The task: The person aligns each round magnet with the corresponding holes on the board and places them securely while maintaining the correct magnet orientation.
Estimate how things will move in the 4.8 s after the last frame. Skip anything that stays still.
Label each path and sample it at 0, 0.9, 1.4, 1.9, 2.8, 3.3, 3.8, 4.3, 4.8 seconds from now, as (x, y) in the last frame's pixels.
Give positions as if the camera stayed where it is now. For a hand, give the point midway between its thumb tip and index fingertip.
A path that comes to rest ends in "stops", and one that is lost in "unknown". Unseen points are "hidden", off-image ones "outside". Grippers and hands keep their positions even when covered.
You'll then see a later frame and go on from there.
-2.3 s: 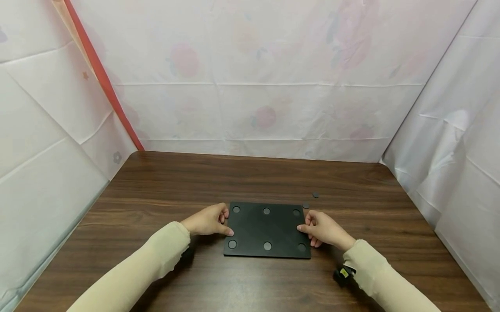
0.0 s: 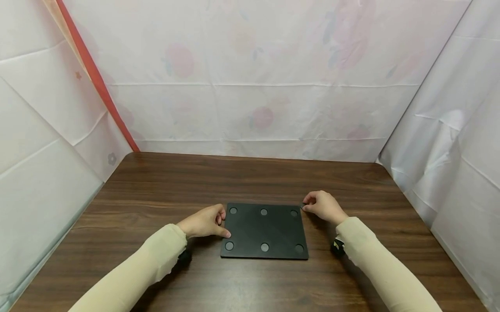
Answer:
round grey magnet: (303, 207) (304, 207) (305, 208) (307, 201) (294, 212) stops

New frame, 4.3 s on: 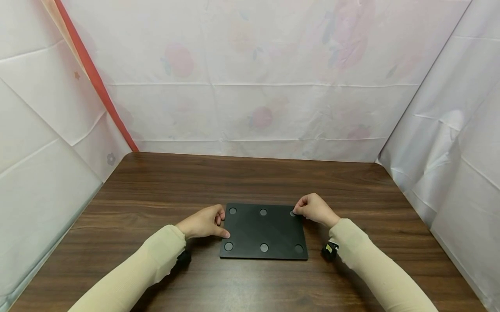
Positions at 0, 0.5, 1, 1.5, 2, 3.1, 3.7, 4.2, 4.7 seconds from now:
right hand: (290, 213) (292, 206) (302, 193) (309, 187) (308, 194) (308, 197) stops

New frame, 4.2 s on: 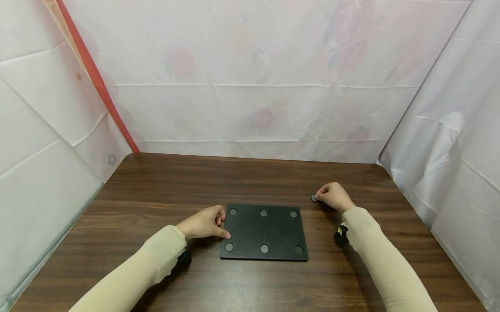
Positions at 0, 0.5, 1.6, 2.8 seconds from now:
round grey magnet: (314, 198) (315, 199) (302, 225) (299, 249)
right hand: (311, 198) (312, 198) (299, 223) (293, 247)

